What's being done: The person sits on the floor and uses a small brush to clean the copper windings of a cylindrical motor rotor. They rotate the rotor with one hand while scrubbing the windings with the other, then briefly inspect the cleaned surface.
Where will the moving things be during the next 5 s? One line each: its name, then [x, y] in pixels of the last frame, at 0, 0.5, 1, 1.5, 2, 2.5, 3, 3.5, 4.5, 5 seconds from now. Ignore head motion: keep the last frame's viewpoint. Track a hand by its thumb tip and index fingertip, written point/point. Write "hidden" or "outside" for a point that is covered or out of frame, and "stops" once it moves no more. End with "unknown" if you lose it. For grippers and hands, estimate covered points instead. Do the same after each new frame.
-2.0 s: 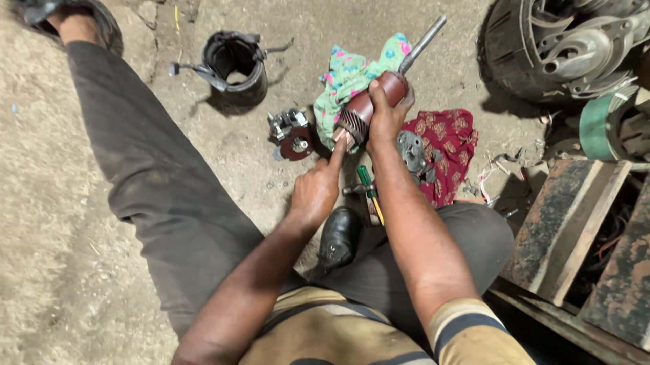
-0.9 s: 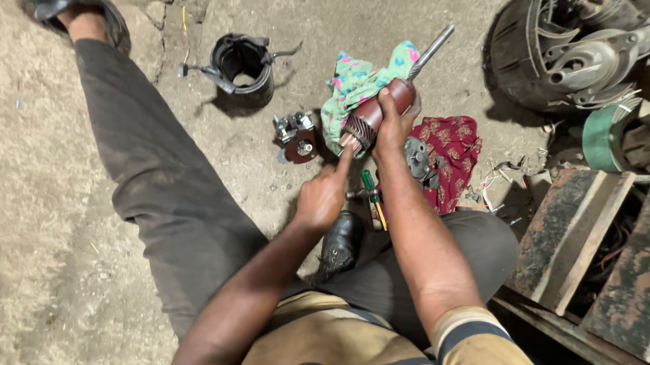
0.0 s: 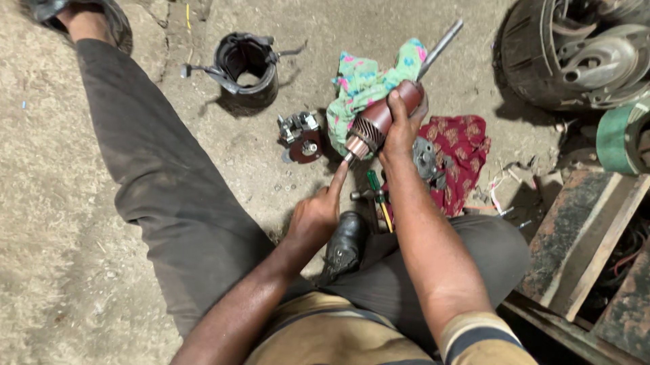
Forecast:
red motor rotor with steel shaft: [389, 111] [384, 108] [385, 105] [384, 113] [379, 116] [375, 108] [396, 94] [408, 106] stops
dark piece of sandpaper: hidden hidden hidden hidden hidden [342, 44] [497, 142] [415, 202] [425, 186] [430, 178]
left hand: [331, 196]/[341, 163] [342, 186]/[349, 152] [339, 182]/[353, 142] [336, 187]/[346, 144] [363, 103]/[354, 70] [350, 60]/[340, 46] [440, 146]/[441, 109] [190, 188]/[156, 172] [166, 234]/[135, 214] [189, 110]/[177, 71]
right hand: [396, 97]/[420, 87] [401, 95]/[426, 87] [397, 93]/[422, 85] [395, 93]/[417, 83] [394, 99]/[416, 91] [392, 99]/[418, 95] [479, 164]/[471, 147] [411, 203]/[417, 192] [417, 217]/[434, 207] [419, 189]/[444, 178]

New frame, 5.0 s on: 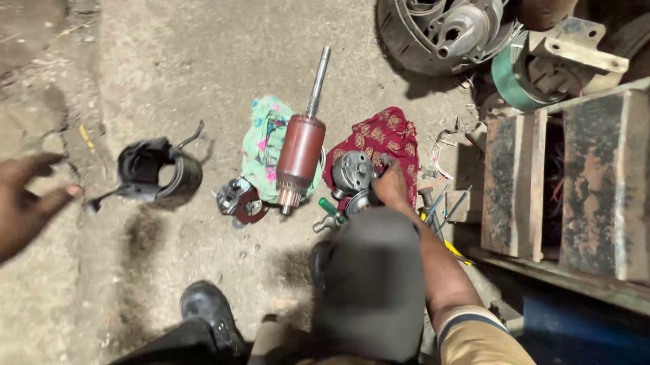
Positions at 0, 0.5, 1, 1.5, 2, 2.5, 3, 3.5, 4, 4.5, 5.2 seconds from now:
red motor rotor with steel shaft: [301, 150] [301, 150] [301, 150] [301, 150] [315, 102] [312, 133] [311, 227] [184, 170] [226, 191] [214, 179] [205, 141]
dark piece of sandpaper: [384, 163] [402, 154] [462, 152] [445, 173] [439, 197] [471, 174] [488, 266] outside outside outside outside
left hand: [111, 196]/[89, 167] [244, 165]/[247, 124] [375, 216]/[387, 189] [429, 193]/[424, 168] [336, 126]/[308, 88] [341, 146]/[315, 111] unknown
right hand: [378, 176]/[396, 158] [402, 156]/[407, 156] [472, 159]/[466, 147] [451, 190]/[450, 176] [437, 200]/[447, 188] [472, 178]/[487, 169] [496, 280]/[518, 254] outside outside outside [433, 346]/[370, 297]

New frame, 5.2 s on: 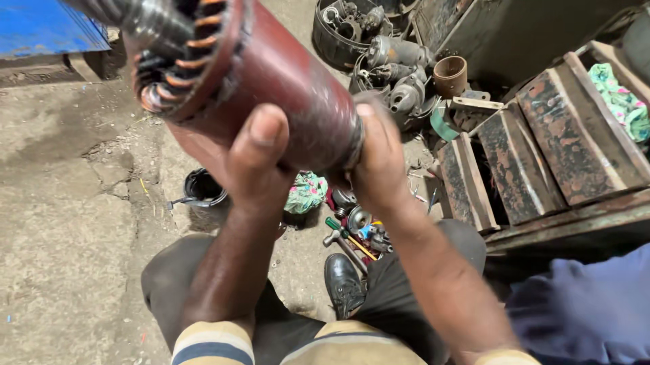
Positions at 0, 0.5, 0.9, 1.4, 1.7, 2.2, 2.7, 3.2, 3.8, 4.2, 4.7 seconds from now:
red motor rotor with steel shaft: [264, 86] [228, 79] [212, 60] [232, 84] [191, 79] [174, 58] [192, 85] [200, 85] [196, 123] [201, 81] [243, 89]
dark piece of sandpaper: [373, 156] [362, 142] [358, 160] [355, 175] [316, 160] [325, 94] [337, 116] [352, 144] [348, 151] [370, 129] [346, 196]
left hand: [259, 120]/[207, 42] [190, 84]/[195, 21] [169, 97]/[213, 22] [187, 132]/[168, 18] [158, 67]/[180, 34] [190, 92]/[101, 19] [210, 110]/[131, 24] [161, 120]/outside [165, 173]/[156, 33] [145, 171]/[122, 39] [209, 141]/[189, 17]
right hand: [362, 112]/[339, 113] [372, 139]/[369, 118] [363, 103]/[335, 127] [352, 104]/[329, 138] [297, 161]/[322, 114] [327, 97]/[303, 109] [320, 118]/[289, 126] [359, 159]/[346, 127] [346, 150]/[319, 139] [373, 130]/[346, 128] [350, 130]/[318, 153]

